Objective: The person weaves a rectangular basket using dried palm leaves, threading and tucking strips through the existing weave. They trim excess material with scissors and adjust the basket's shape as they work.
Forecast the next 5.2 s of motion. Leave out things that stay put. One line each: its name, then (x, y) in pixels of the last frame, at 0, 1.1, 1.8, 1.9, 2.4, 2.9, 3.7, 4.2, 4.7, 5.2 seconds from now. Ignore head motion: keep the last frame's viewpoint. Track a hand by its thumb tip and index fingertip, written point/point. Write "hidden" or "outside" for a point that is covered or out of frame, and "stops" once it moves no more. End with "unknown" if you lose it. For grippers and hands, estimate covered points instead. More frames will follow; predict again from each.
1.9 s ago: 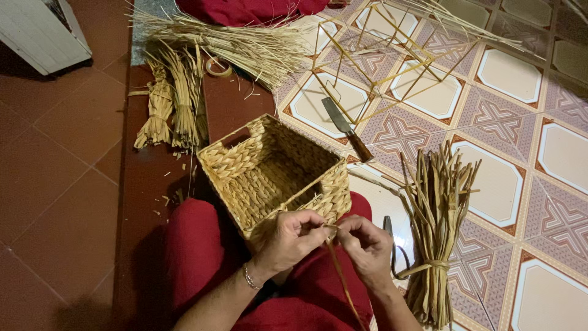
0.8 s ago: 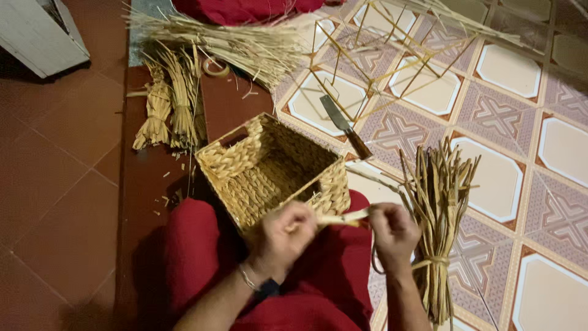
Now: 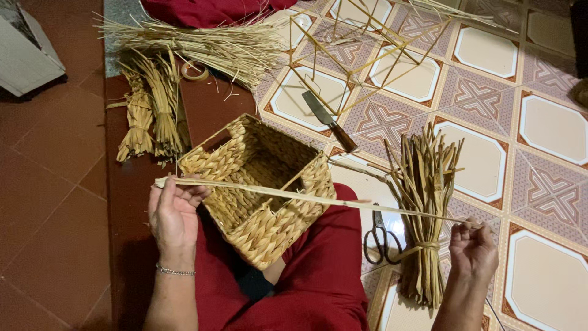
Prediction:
black metal scissors: (379, 235) (379, 235) (379, 235) (379, 235) (379, 235) (379, 235) (379, 235) (379, 235) (377, 225) (392, 229)
long thin dried leaf strip: (312, 198) (378, 253) (358, 189) stops
pale flat leaf strip: hidden hidden (298, 249) (299, 247) (283, 233) (272, 226) (244, 235) (270, 258) (295, 232) (321, 221)
left hand: (166, 179)/(176, 177) (355, 314)/(378, 298) (297, 255)/(296, 246) (286, 248)/(286, 247) (222, 242)/(221, 245) (208, 230)/(208, 231) (278, 249)/(278, 238) (309, 243)/(307, 246) (299, 232)/(300, 235) (313, 228)/(315, 228)

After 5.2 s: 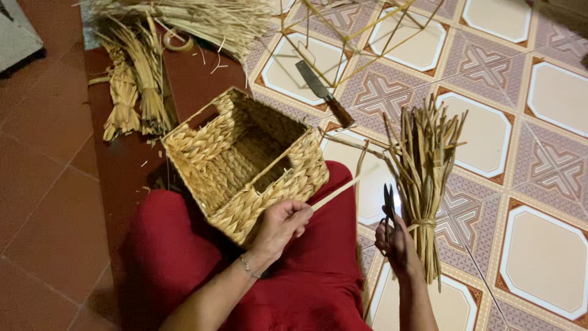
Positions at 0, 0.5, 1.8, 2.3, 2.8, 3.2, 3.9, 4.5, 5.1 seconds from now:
black metal scissors: (390, 217) (350, 249) (371, 227) (367, 230) (359, 234) (359, 234) (359, 234) (359, 234) (377, 223)
pale flat leaf strip: (317, 204) (327, 205) (322, 176) (338, 212) (345, 208) (347, 211) (334, 211) (340, 210) (338, 193)
left hand: (309, 212)/(311, 211) (316, 209)/(318, 197) (317, 193)/(318, 188) (334, 215)/(337, 212) (328, 219)/(331, 211) (327, 203)/(328, 222) (327, 221)/(328, 225) (321, 214)/(324, 222) (318, 204)/(322, 211)
right hand: (392, 220)/(381, 213) (355, 260)/(343, 231) (373, 229)/(383, 225) (338, 213)/(339, 202) (357, 201)/(357, 195) (372, 196)/(367, 192) (377, 190)/(375, 186) (376, 206)/(376, 198) (375, 235)/(386, 227)

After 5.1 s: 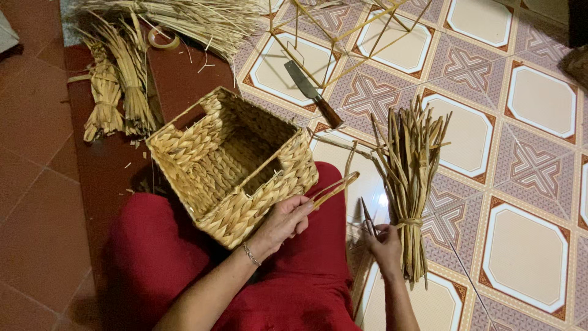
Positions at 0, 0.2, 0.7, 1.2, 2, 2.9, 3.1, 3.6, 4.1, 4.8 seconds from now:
black metal scissors: (369, 223) (385, 216) (376, 221) (378, 223) (365, 229) (371, 235) stops
pale flat leaf strip: (331, 193) (332, 192) (336, 193) (339, 199) (330, 203) (390, 212) (395, 214) (328, 211) (309, 214) (297, 190)
short pale leaf strip: hidden hidden hidden hidden (321, 191) (333, 194) (350, 191) (320, 239) stops
left hand: (311, 204)/(315, 211) (312, 205)/(316, 209) (316, 208)/(319, 209) (319, 217)/(323, 215) (310, 213)/(318, 211) (322, 219)/(328, 220) (341, 234)/(335, 215) (314, 246)/(304, 241) (298, 212)/(299, 209) (297, 175)/(284, 150)
right hand: (366, 234)/(377, 226) (388, 225)/(373, 211) (411, 225)/(352, 210) (402, 220)/(352, 211) (362, 240)/(374, 227) (399, 200)/(393, 198) (403, 202)/(397, 200) (329, 220)/(331, 215) (316, 223)/(321, 215) (302, 195)/(303, 191)

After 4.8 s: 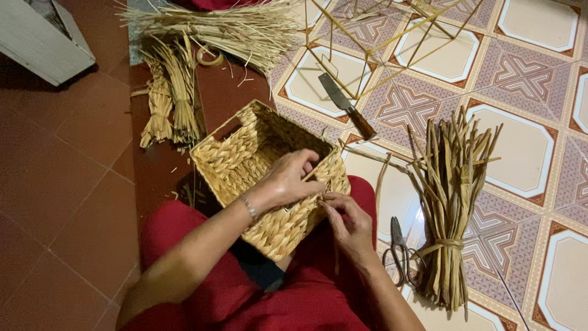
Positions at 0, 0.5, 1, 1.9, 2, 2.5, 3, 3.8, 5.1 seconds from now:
pale flat leaf strip: (324, 202) (337, 190) (339, 187) (316, 185) (315, 186) (315, 188) (322, 191) (317, 189) (320, 185)
left hand: (325, 187)/(313, 161) (324, 179)/(314, 179) (332, 186)/(322, 169) (310, 178)/(309, 180) (310, 178)/(308, 180) (310, 183)/(312, 180) (315, 193)/(301, 186) (312, 186)/(313, 184) (313, 180)/(313, 180)
right hand: (330, 207)/(330, 203) (340, 196)/(343, 190) (342, 192)/(345, 184) (319, 192)/(317, 182) (320, 192)/(317, 183) (319, 195)/(316, 184) (321, 196)/(321, 189) (322, 194)/(320, 185) (325, 189)/(326, 184)

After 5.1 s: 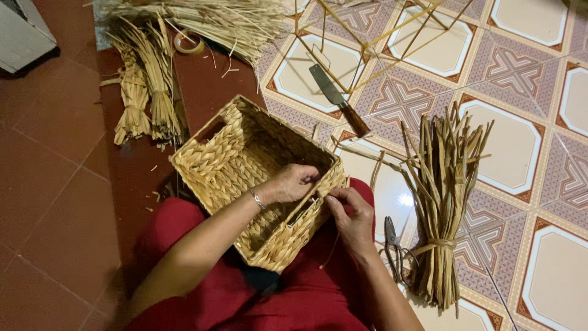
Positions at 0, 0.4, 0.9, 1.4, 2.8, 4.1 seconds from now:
pale flat leaf strip: (323, 194) (332, 200) (344, 214) (329, 210) (321, 197) (317, 197)
left hand: (315, 187)/(315, 187) (305, 191)/(308, 192) (311, 193)/(310, 195) (313, 203)/(313, 200) (309, 193)/(313, 185) (312, 195)/(317, 185)
right hand: (329, 199)/(330, 194) (338, 207)/(338, 204) (356, 230)/(348, 221) (344, 220)/(348, 224) (329, 205)/(331, 197) (322, 201)/(324, 197)

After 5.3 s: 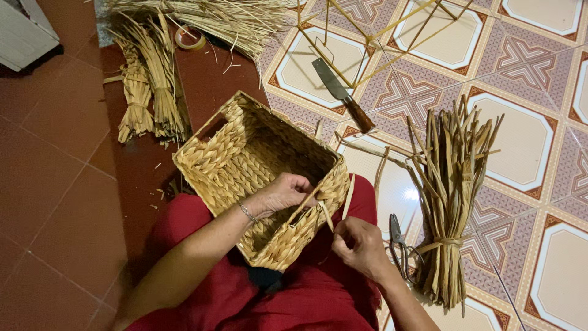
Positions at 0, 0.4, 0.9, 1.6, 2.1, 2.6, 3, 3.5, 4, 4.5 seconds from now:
pale flat leaf strip: (326, 214) (325, 206) (326, 211) (332, 220) (331, 232) (324, 232) (325, 238) (311, 232) (294, 179) (295, 176)
left hand: (316, 204)/(312, 199) (319, 207)/(309, 199) (318, 207)/(315, 198) (319, 205)/(308, 200) (310, 195)/(306, 198) (316, 210)/(305, 203) (317, 210)/(307, 203) (315, 207)/(307, 201) (297, 176)/(300, 182) (290, 181)/(294, 165)
right hand: (339, 234)/(339, 236) (331, 214)/(329, 219) (337, 225)/(343, 240) (342, 244)/(342, 250) (323, 204)/(325, 207) (323, 214)/(323, 218) (320, 223)/(324, 229) (314, 216)/(310, 212) (324, 206)/(330, 198) (314, 207)/(327, 197)

